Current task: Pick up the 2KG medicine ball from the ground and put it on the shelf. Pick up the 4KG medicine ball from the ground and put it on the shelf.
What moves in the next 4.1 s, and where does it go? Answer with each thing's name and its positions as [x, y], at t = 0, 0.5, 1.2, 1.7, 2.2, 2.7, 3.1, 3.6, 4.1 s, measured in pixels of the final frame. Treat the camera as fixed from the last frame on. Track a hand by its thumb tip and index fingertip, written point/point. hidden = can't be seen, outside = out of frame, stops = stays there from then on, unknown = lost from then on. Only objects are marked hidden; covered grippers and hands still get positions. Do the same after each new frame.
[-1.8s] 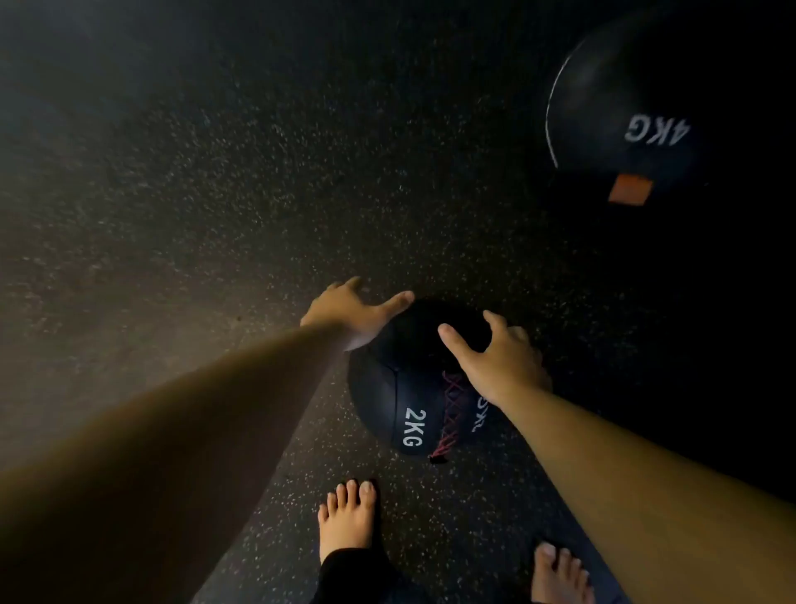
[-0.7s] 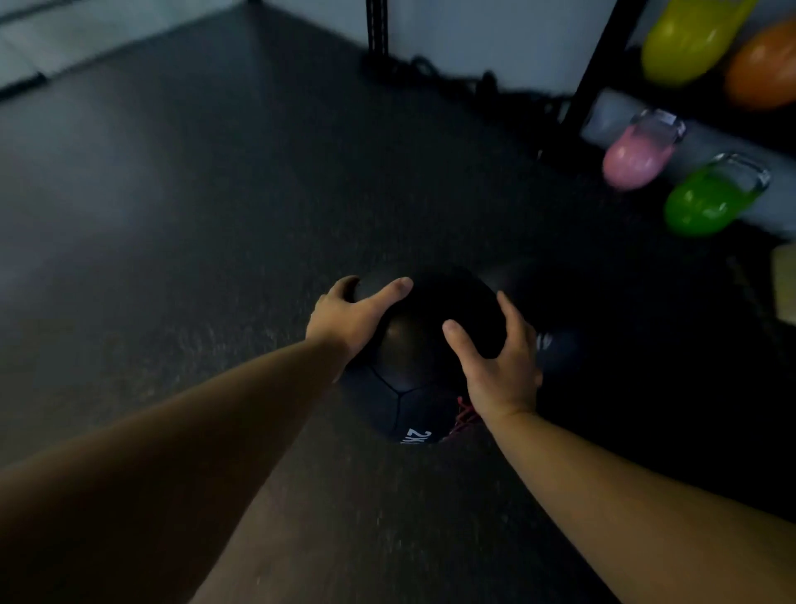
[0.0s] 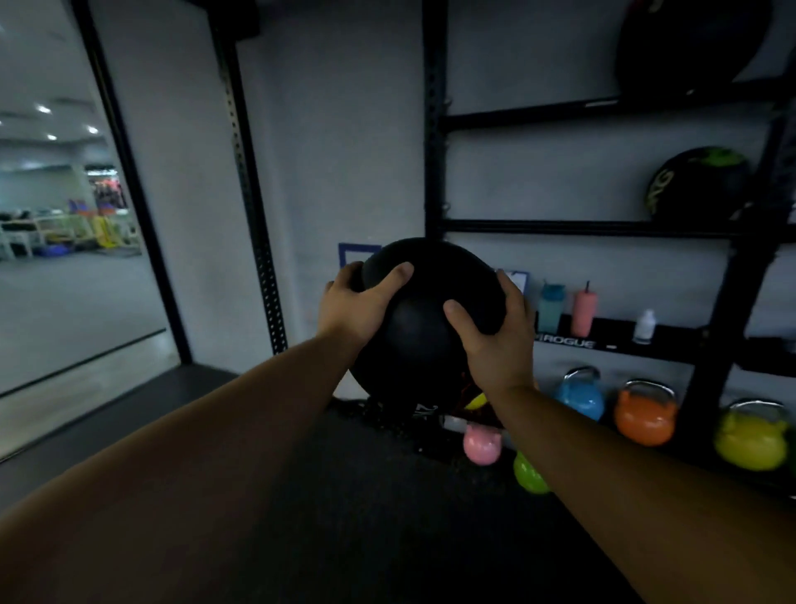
black 2KG medicine ball with red laces: [425, 326] [548, 227] [517, 184] [489, 188] [479, 197] [477, 201] [486, 200] stops
left hand: [407, 261]/[376, 261] [563, 160]/[511, 165] [520, 146]/[489, 148] [496, 162]/[471, 160] [480, 169]/[467, 162] [479, 183]/[469, 169] [482, 198]/[479, 190] [447, 236]/[463, 227] [435, 278]/[459, 273]
right hand: [453, 304]/[496, 267] [600, 193]/[631, 168] [541, 161]/[561, 145] [507, 171]/[517, 161] [486, 166]/[491, 163] [487, 181]/[499, 173] [514, 199]/[529, 194] [491, 240]/[515, 238] [469, 287]/[493, 299]

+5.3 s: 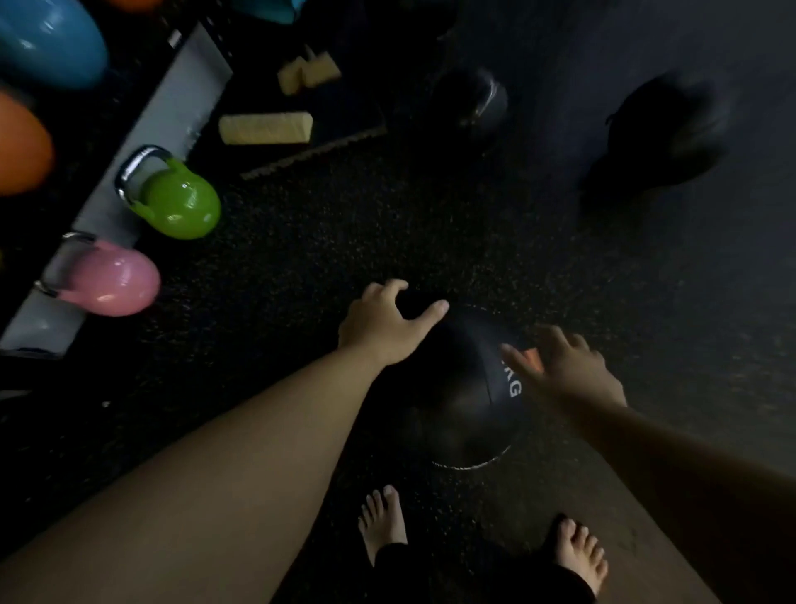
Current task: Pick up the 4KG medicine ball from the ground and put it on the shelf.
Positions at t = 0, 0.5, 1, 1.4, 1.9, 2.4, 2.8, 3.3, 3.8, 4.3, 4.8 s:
large black 4KG medicine ball with orange tab: [448, 386] [444, 382] [436, 381] [434, 385] [395, 327] hidden hidden hidden hidden hidden hidden
left hand: [447, 299]/[406, 285] [409, 301]/[391, 302] [392, 299]/[385, 324] [389, 302]/[383, 331] [338, 264]/[330, 271] unknown
right hand: [497, 345]/[533, 320] [451, 343]/[498, 318] [442, 341]/[492, 317] [439, 343]/[490, 317] [394, 325]/[460, 282] unknown

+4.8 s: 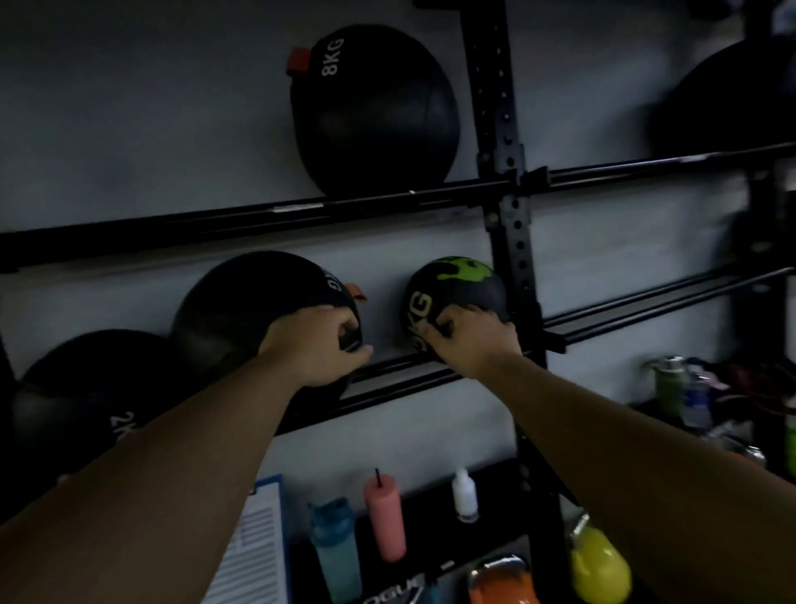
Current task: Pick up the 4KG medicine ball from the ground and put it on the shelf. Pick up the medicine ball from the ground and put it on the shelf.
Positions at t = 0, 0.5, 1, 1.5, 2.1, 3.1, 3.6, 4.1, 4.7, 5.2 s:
small glossy black medicine ball: outside outside outside outside outside outside outside outside [592, 389] [512, 282]
left hand: [379, 351]/[361, 329] [513, 571]/[477, 482] unknown
right hand: [428, 324]/[446, 321] [717, 569]/[753, 540] unknown

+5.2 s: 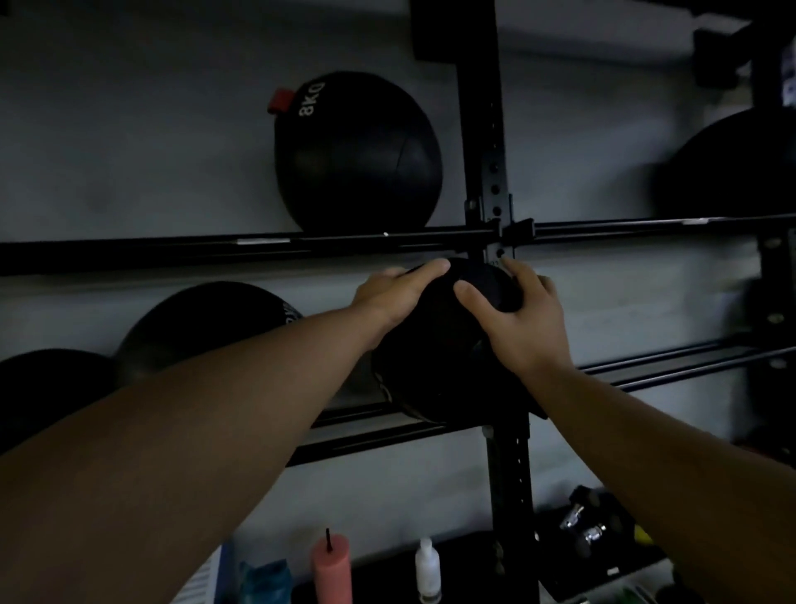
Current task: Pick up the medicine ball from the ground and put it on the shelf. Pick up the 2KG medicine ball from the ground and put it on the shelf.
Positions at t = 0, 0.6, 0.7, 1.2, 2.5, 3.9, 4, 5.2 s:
small glossy black medicine ball: [454, 342] [597, 322] [605, 319] [558, 361] [547, 355] stops
left hand: [458, 259]/[435, 276] [602, 265]/[562, 270] [606, 270]/[571, 270] [571, 323]/[551, 313] outside outside outside outside
right hand: [468, 282]/[506, 248] [618, 287]/[638, 265] [623, 292]/[643, 271] [572, 309]/[567, 319] outside outside outside outside

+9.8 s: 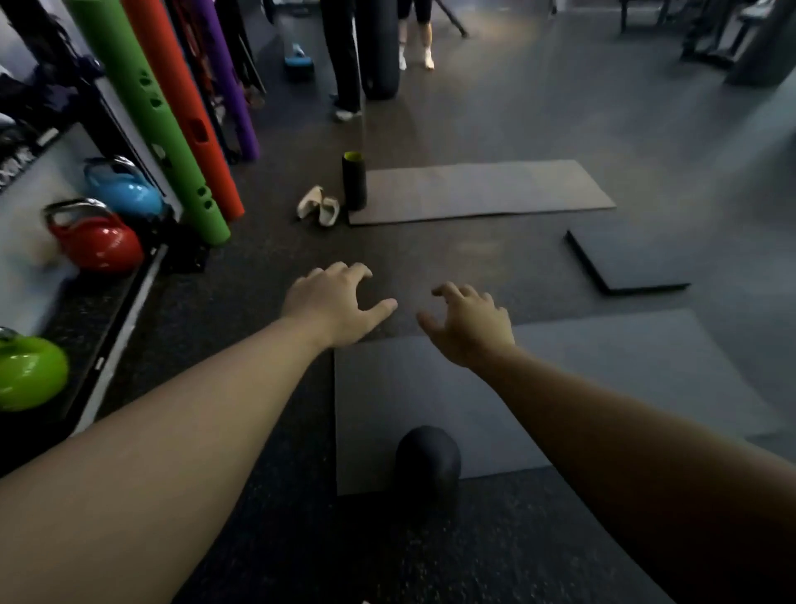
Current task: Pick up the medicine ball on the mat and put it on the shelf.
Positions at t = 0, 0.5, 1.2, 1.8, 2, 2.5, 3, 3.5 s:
small matte black medicine ball: [428, 461] [428, 461] [424, 453] [319, 335] [199, 244] hidden hidden hidden
left hand: [398, 303]/[370, 280] [420, 410]/[398, 401] [417, 432]/[402, 436] [295, 302]/[258, 306] [123, 180]/[80, 204] unknown
right hand: [418, 315]/[436, 294] [435, 416]/[451, 400] [422, 443]/[438, 423] [312, 317]/[327, 273] [160, 207]/[191, 144] unknown

